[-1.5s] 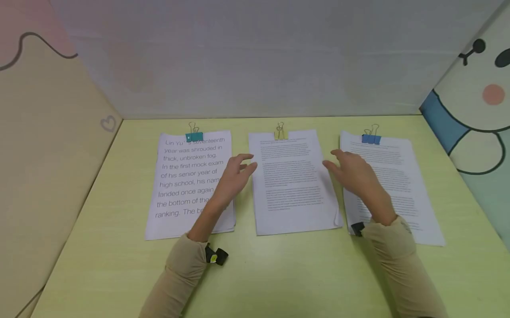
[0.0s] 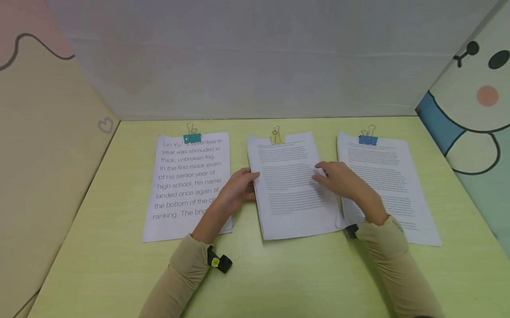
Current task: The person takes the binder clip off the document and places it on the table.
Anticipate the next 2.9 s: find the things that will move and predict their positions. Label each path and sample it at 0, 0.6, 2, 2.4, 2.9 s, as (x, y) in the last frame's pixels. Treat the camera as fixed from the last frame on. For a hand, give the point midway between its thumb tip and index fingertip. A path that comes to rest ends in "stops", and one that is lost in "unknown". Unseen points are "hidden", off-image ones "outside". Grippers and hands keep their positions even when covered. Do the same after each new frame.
yellow binder clip: (277, 138) (276, 137) (297, 132) (298, 132) (304, 133)
right hand: (313, 173) (316, 168) (296, 124) (296, 120) (301, 121)

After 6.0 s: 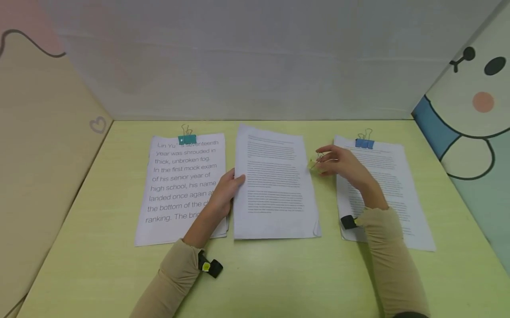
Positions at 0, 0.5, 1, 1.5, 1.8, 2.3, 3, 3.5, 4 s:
yellow binder clip: (315, 165) (314, 171) (318, 172) (319, 174) (319, 174) (319, 174) stops
left hand: (244, 171) (243, 172) (243, 172) (243, 172) (241, 171) (237, 170) (228, 163) (216, 153) (187, 157)
right hand: (315, 158) (312, 164) (316, 165) (316, 167) (316, 167) (316, 167) (317, 169) (316, 151) (286, 145)

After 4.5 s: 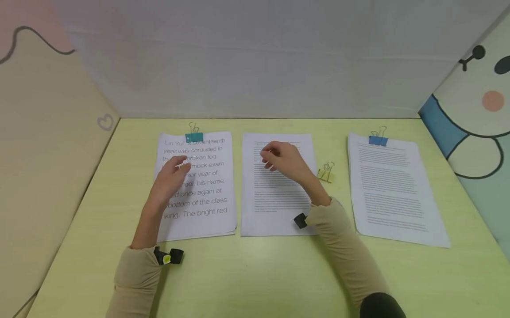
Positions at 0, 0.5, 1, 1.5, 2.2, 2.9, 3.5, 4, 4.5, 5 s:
large-print paper stack: (193, 185) (193, 185) (193, 185) (196, 184) (193, 180) (233, 172) (265, 188) (264, 199) (264, 207) (264, 208)
teal binder clip: (194, 137) (194, 137) (194, 137) (195, 137) (195, 128) (231, 115) (269, 133) (278, 145) (286, 150) (290, 151)
left hand: (186, 159) (173, 159) (158, 160) (163, 168) (161, 159) (198, 153) (233, 167) (239, 172) (243, 173) (245, 173)
right hand: (260, 154) (247, 165) (240, 173) (236, 175) (238, 169) (270, 150) (309, 131) (302, 129) (290, 136) (290, 138)

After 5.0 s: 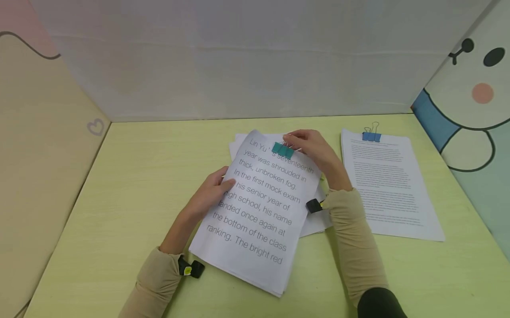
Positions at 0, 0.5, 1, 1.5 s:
large-print paper stack: (258, 209) (257, 210) (234, 180) (210, 168)
teal binder clip: (283, 150) (293, 134) (299, 124) (270, 134)
left hand: (237, 174) (236, 176) (203, 158) (176, 151)
right hand: (282, 138) (298, 121) (303, 117) (274, 130)

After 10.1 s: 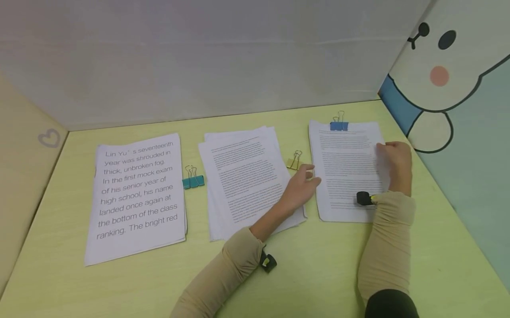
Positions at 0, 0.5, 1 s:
small-print paper stack: (353, 170) (356, 165) (351, 155)
blue binder clip: (339, 125) (342, 120) (334, 99)
right hand: (384, 145) (391, 138) (388, 120)

